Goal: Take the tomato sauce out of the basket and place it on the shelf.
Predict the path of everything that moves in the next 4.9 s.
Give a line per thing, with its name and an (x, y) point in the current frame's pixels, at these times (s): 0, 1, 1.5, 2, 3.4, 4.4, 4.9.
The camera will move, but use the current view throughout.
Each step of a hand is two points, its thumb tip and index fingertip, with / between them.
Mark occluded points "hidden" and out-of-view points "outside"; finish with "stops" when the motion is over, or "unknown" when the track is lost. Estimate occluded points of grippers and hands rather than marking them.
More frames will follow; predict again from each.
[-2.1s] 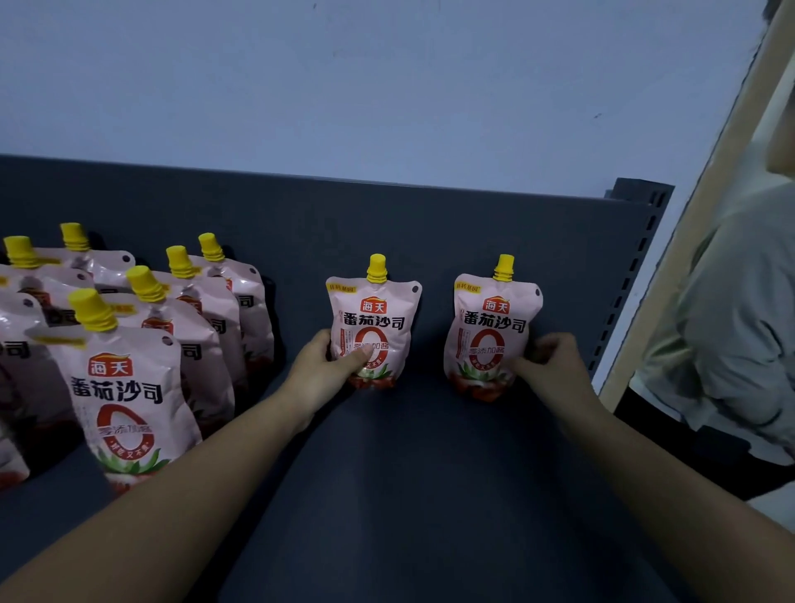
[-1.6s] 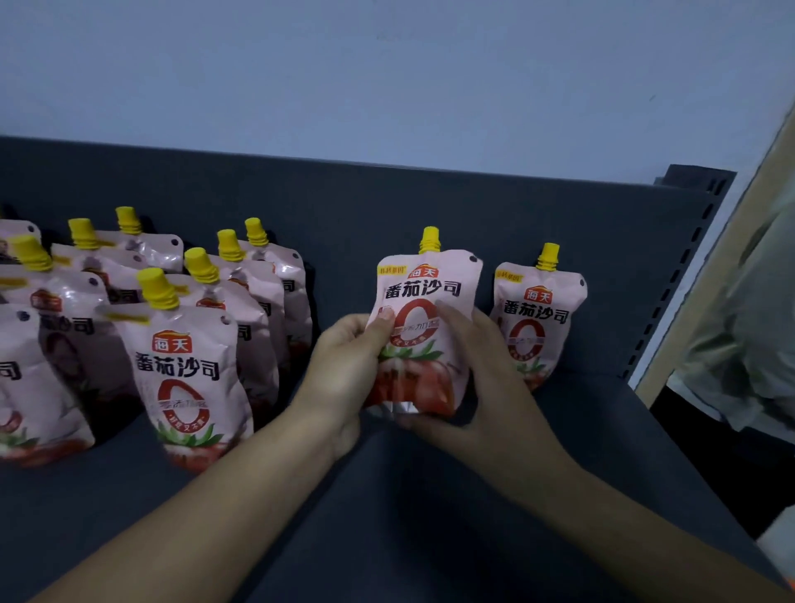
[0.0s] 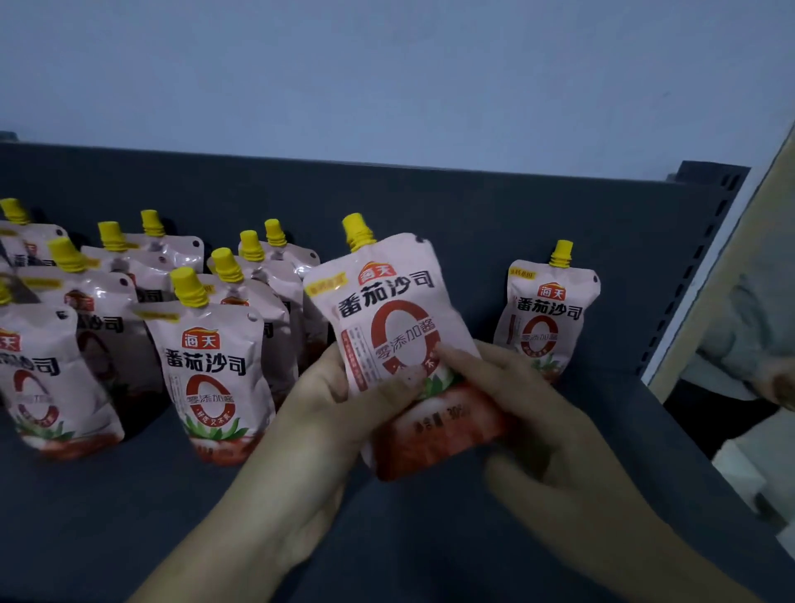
pink tomato sauce pouch with yellow cap: (400, 354) (426, 314) (420, 313) (422, 309) (415, 309) stops
pink tomato sauce pouch with yellow cap: (545, 317) (545, 317) (545, 317) (542, 321) (555, 348) (574, 316) (571, 325)
left hand: (428, 380)/(430, 341) (402, 359)/(393, 347) (401, 355)/(391, 336) (447, 365)/(436, 354) (541, 389)/(539, 323) (568, 370)/(555, 293) (502, 373)/(498, 331)
right hand: (443, 410)/(420, 355) (464, 331)/(462, 329) (450, 352)/(458, 334) (543, 344)/(571, 335) (603, 379)/(587, 300) (567, 379)/(563, 346) (564, 370)/(567, 332)

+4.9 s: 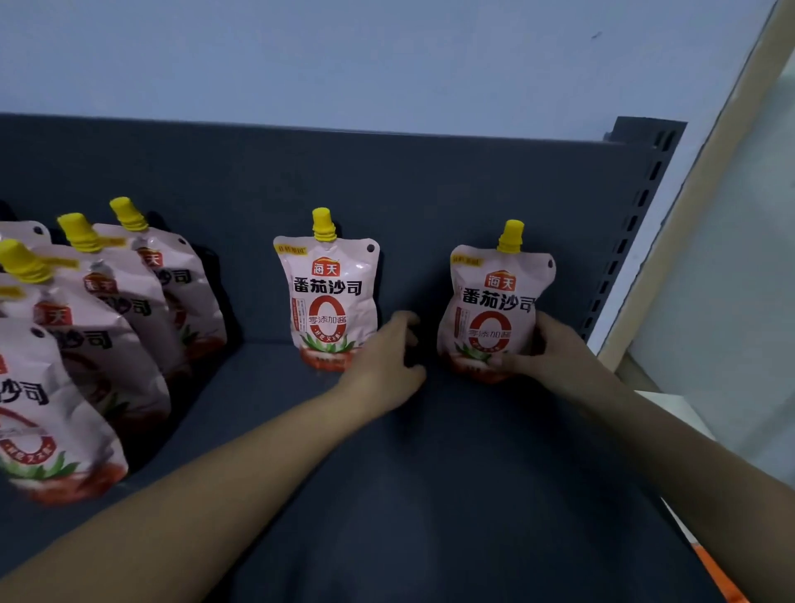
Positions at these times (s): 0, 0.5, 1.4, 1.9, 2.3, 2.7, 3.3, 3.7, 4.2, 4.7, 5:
left hand: (423, 366)/(421, 318) (395, 390)/(405, 356) unknown
right hand: (488, 361)/(495, 317) (493, 352)/(528, 314) outside unknown

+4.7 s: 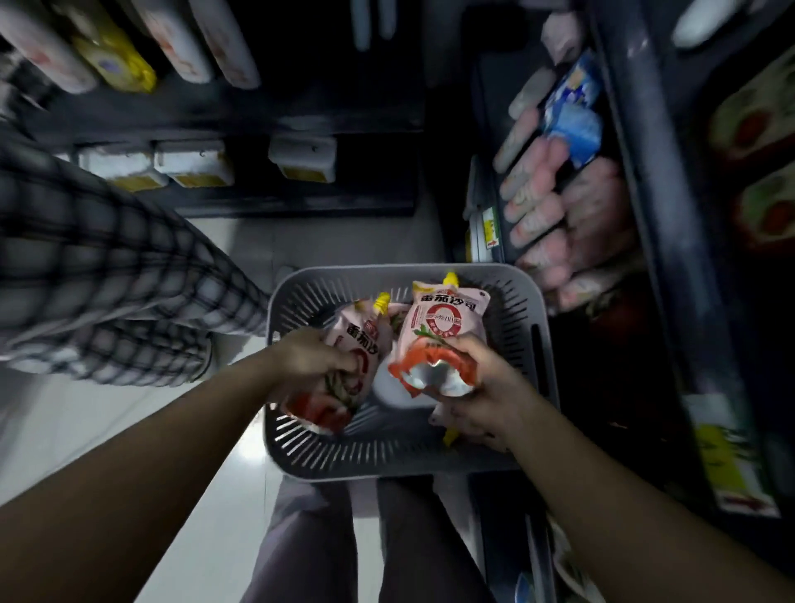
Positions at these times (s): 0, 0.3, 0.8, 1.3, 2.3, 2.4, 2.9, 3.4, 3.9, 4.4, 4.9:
pink tomato sauce pouch with yellow cap: (343, 367) (329, 327) hidden hidden hidden hidden hidden hidden hidden hidden hidden
pink tomato sauce pouch with yellow cap: (441, 336) (455, 274) hidden hidden hidden hidden hidden hidden hidden hidden hidden
left hand: (350, 374)/(356, 371) (370, 334)/(371, 324) unknown
right hand: (434, 338)/(421, 340) (447, 304)/(424, 294) unknown

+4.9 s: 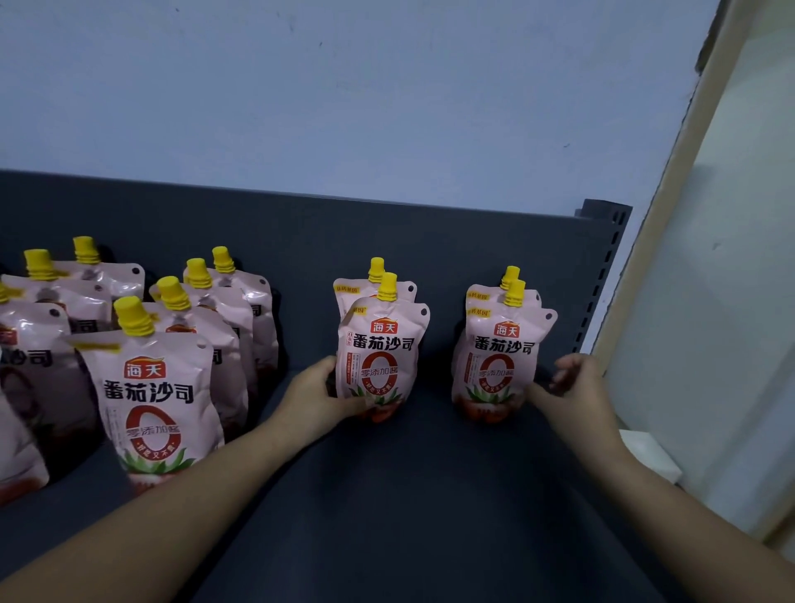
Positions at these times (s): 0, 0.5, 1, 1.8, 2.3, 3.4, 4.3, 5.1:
pink tomato sauce pouch with yellow cap: (380, 356) (373, 359) (371, 357) (315, 381) stops
left hand: (376, 402)/(364, 365) (341, 309)/(356, 307) (336, 313)/(347, 315) outside unknown
right hand: (523, 384)/(552, 364) (399, 380)/(420, 338) (376, 411)/(402, 369) outside unknown

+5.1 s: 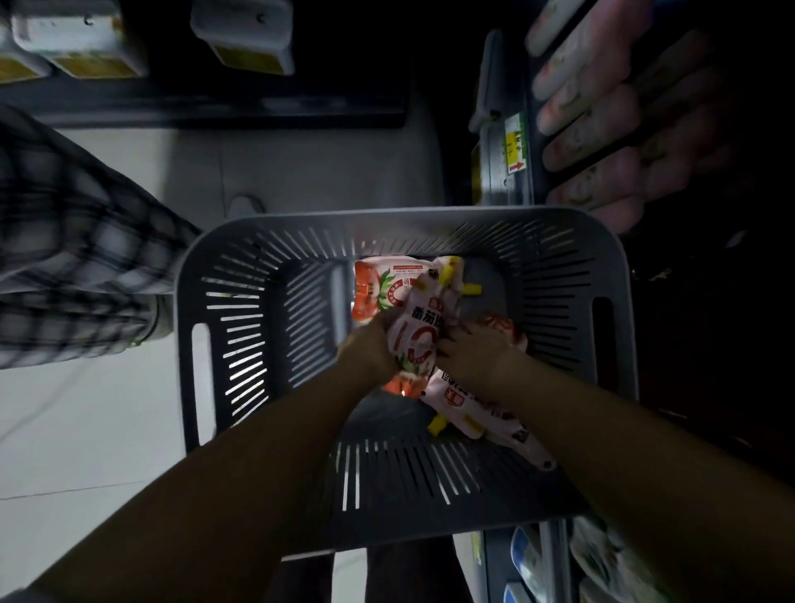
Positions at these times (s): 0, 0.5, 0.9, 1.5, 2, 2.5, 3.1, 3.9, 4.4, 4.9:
pink tomato sauce pouch with yellow cap: (419, 333) (389, 368) (392, 371) (385, 349) hidden hidden hidden hidden hidden hidden
pink tomato sauce pouch with yellow cap: (470, 379) (463, 382) (476, 388) (510, 386) hidden hidden hidden hidden hidden hidden
left hand: (411, 361)/(398, 313) (396, 402)/(378, 370) (394, 412)/(383, 383) (406, 366)/(401, 361) unknown
right hand: (455, 367)/(434, 346) (467, 373)/(439, 330) (467, 388)/(470, 342) (495, 384)/(493, 381) unknown

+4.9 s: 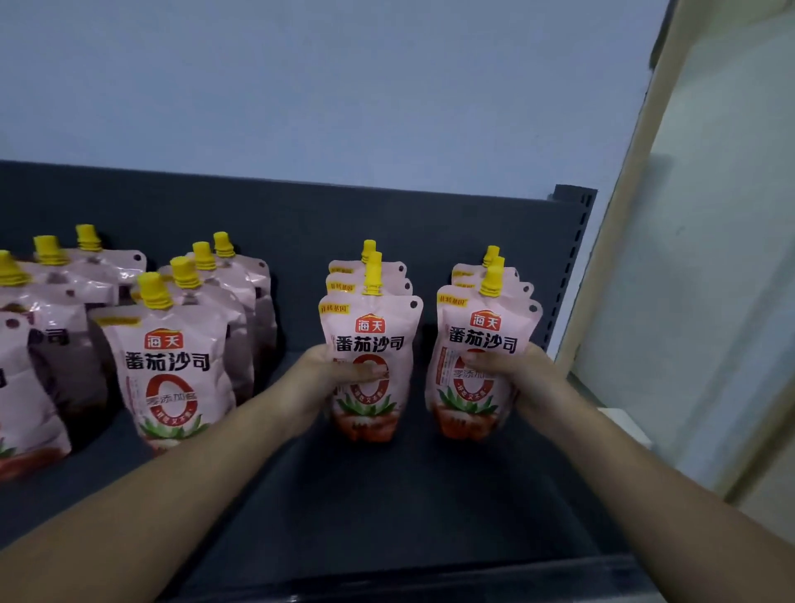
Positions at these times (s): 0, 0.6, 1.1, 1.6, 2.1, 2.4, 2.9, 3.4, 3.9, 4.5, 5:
pink tomato sauce pouch with yellow cap: (368, 366) (388, 367) (375, 354) (374, 354) (375, 354) (375, 354) (375, 354) (375, 354) (378, 351) (368, 352) (367, 358)
pink tomato sauce pouch with yellow cap: (478, 361) (502, 367) (494, 357) (497, 356) (496, 355) (498, 356) (505, 358) stops
left hand: (381, 376)/(388, 352) (390, 405)/(380, 366) (364, 389)/(364, 361) (366, 390)/(355, 360) (498, 415)/(467, 376) (491, 384)/(464, 335) (499, 377)/(486, 331) (474, 416)/(440, 365) (372, 401)/(314, 352) (354, 426)/(355, 356) (286, 469)/(274, 406)
right hand: (462, 363)/(465, 335) (490, 388)/(484, 360) (488, 387)/(488, 346) (493, 386)/(493, 349) (493, 380)/(506, 337) (493, 381)/(491, 336) (495, 383)/(488, 334) (534, 392)/(538, 376) (365, 417)/(379, 365) (341, 407)/(380, 355) (298, 449)/(304, 404)

